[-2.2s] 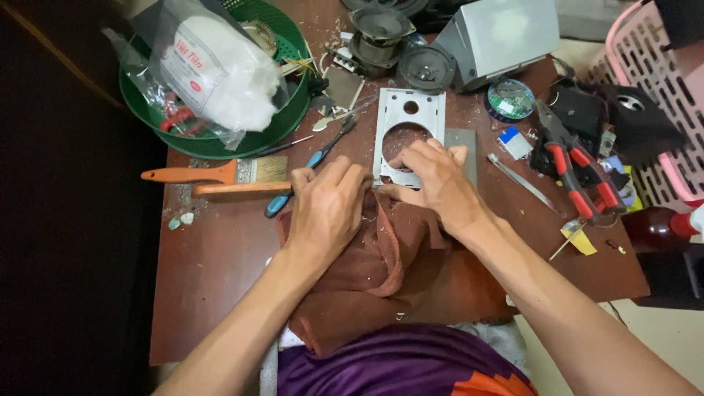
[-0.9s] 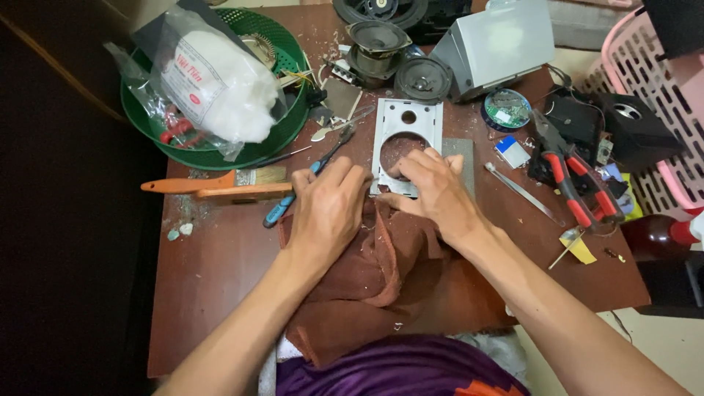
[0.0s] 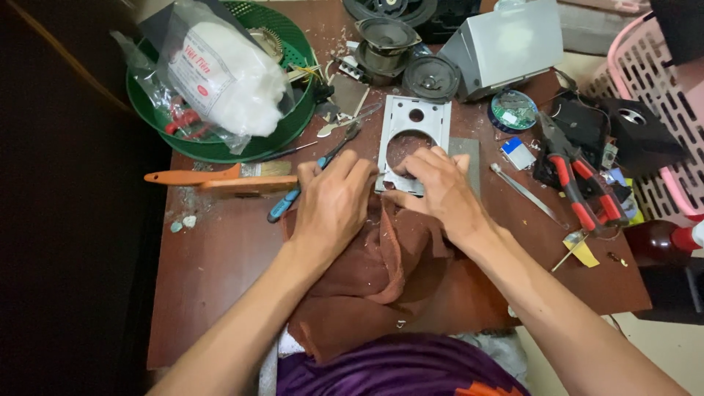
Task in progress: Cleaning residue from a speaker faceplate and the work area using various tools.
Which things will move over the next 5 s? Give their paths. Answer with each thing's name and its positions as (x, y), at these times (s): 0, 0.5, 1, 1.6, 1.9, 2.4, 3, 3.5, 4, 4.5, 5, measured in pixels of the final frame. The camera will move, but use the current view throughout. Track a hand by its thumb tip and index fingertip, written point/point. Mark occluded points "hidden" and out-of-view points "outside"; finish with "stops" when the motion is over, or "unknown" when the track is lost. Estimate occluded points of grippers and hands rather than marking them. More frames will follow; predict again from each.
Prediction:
wooden-handled knife: (293, 180) (296, 187) (296, 184) (283, 187) (285, 184) (280, 171) (278, 181) (277, 183) stops
left hand: (367, 179)/(369, 174) (365, 186)/(373, 184) (369, 182)/(371, 178) (361, 182)/(369, 177) (357, 189)/(367, 182) (354, 189)/(367, 181) (357, 197)/(367, 191) (358, 200)/(364, 197) (357, 195)/(365, 194) (359, 199)/(366, 196) (356, 194)/(364, 188)

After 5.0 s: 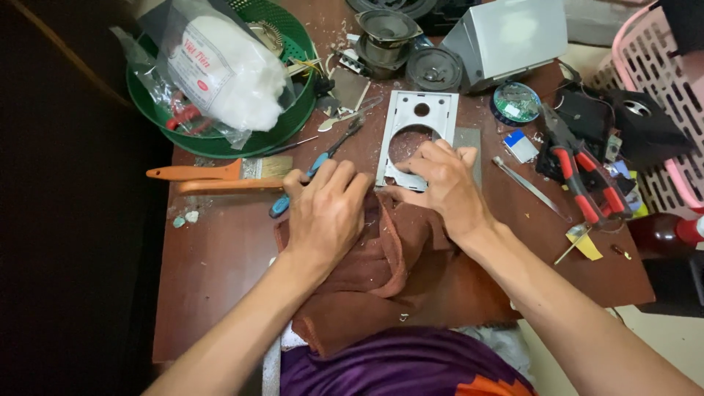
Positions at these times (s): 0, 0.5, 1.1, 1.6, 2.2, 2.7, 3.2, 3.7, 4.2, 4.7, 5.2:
silver speaker faceplate: (418, 141) (416, 140) (415, 142) (418, 141) (418, 142) (420, 121) (405, 129) stops
wooden-handled knife: (280, 183) (283, 179) (292, 152) (293, 164) (286, 182) (293, 181) (286, 143) (281, 156) (308, 188) (311, 191) (305, 174)
left hand: (358, 189)/(367, 183) (360, 186)/(370, 181) (364, 164)/(370, 162) (364, 179)/(374, 173) (361, 171)/(358, 164) (359, 168)/(361, 158) (361, 130)/(357, 134) (356, 140)/(350, 148) (384, 175)/(379, 182) (389, 174)/(379, 178) (379, 161)/(375, 167)
right hand: (389, 197)/(401, 172) (387, 197)/(398, 172) (393, 198)/(400, 175) (395, 198)/(400, 171) (415, 183)/(470, 169) (450, 133)/(463, 131) (424, 138)/(428, 132) (424, 137)/(429, 134) (423, 138)/(430, 134) (435, 130)/(442, 122) (431, 134)/(441, 124)

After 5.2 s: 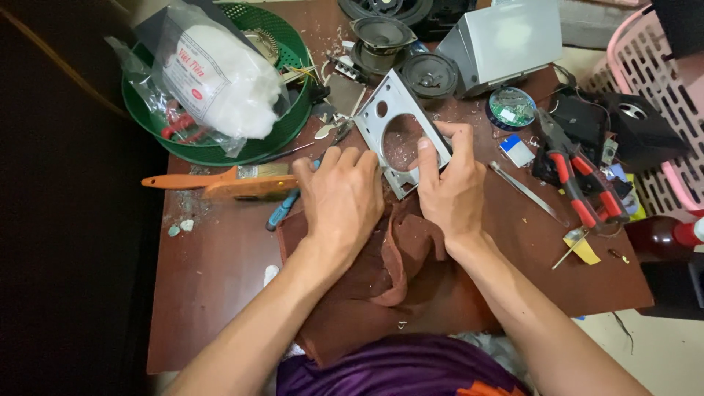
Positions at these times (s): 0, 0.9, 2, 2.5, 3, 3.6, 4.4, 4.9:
silver speaker faceplate: (401, 134) (432, 105) (420, 95) (424, 91) (423, 91) (411, 95) (397, 125) (400, 125)
wooden-handled knife: (299, 180) (291, 211) hidden (298, 230) stops
blue and black toothbrush: (310, 173) (310, 173) (369, 196) (361, 184) (366, 194) (354, 181) (362, 156) (377, 168)
left hand: (373, 166)/(370, 173) (363, 189)/(357, 188) (363, 205)/(378, 179) (344, 195)/(365, 169) (366, 219)/(379, 174) (355, 208)/(358, 166) (363, 178)/(358, 141) (375, 198)/(369, 159)
right hand: (424, 140)/(435, 129) (462, 122)/(469, 111) (450, 105)/(453, 93) (453, 106)/(458, 91) (447, 113)/(455, 97) (426, 123)/(435, 107) (415, 146)/(440, 105) (417, 144)/(438, 100)

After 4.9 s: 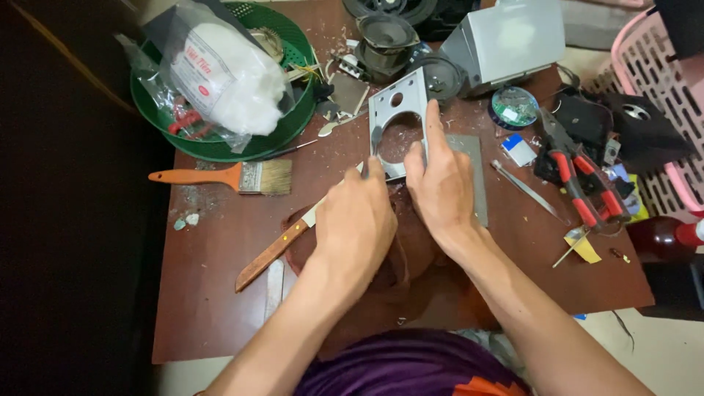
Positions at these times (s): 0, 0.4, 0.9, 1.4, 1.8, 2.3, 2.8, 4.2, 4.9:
blue and black toothbrush: (374, 168) (366, 151) (380, 186) (355, 183) (360, 202) (348, 213) (348, 206) (357, 210) (303, 154)
left hand: (374, 198)/(368, 159) (366, 172)/(362, 151) (373, 210)/(378, 176) (343, 201)/(354, 173) (356, 228)/(356, 183) (342, 239)/(345, 197) (344, 229)/(346, 191) (344, 242)/(355, 198) (302, 191)/(304, 153)

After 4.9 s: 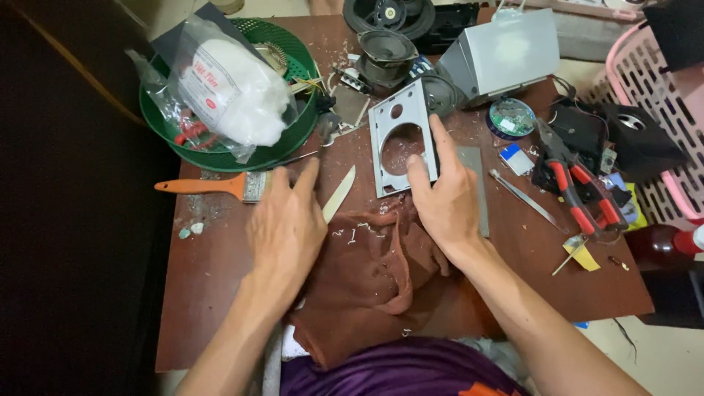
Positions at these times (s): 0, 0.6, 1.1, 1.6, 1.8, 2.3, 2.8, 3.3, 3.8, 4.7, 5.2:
silver speaker faceplate: (403, 139) (401, 137) (382, 137) (376, 139) (374, 139) (365, 145) (365, 146) (366, 145) (375, 143) (404, 124) (394, 116)
wooden-handled knife: (313, 232) (314, 205) (313, 202) (311, 198) (309, 198) (298, 197) (294, 202) (300, 207) (291, 216) (317, 221) hidden
left hand: (309, 198)/(312, 161) (340, 193)/(343, 181) (347, 177)/(344, 178) (358, 164)/(344, 170) (349, 170)/(340, 172) (348, 170)/(336, 176) (354, 165)/(337, 178) (358, 172)/(339, 188) (343, 170)/(329, 181) (346, 186)/(339, 190) (357, 158)/(362, 144)
right hand: (417, 159)/(438, 114) (426, 152)/(436, 114) (407, 158)/(412, 120) (398, 168)/(412, 125) (391, 178)/(403, 174) (390, 182)/(400, 173) (389, 183)/(396, 177) (392, 181)/(398, 180) (396, 172)/(403, 169) (420, 148)/(429, 141) (407, 160)/(411, 152)

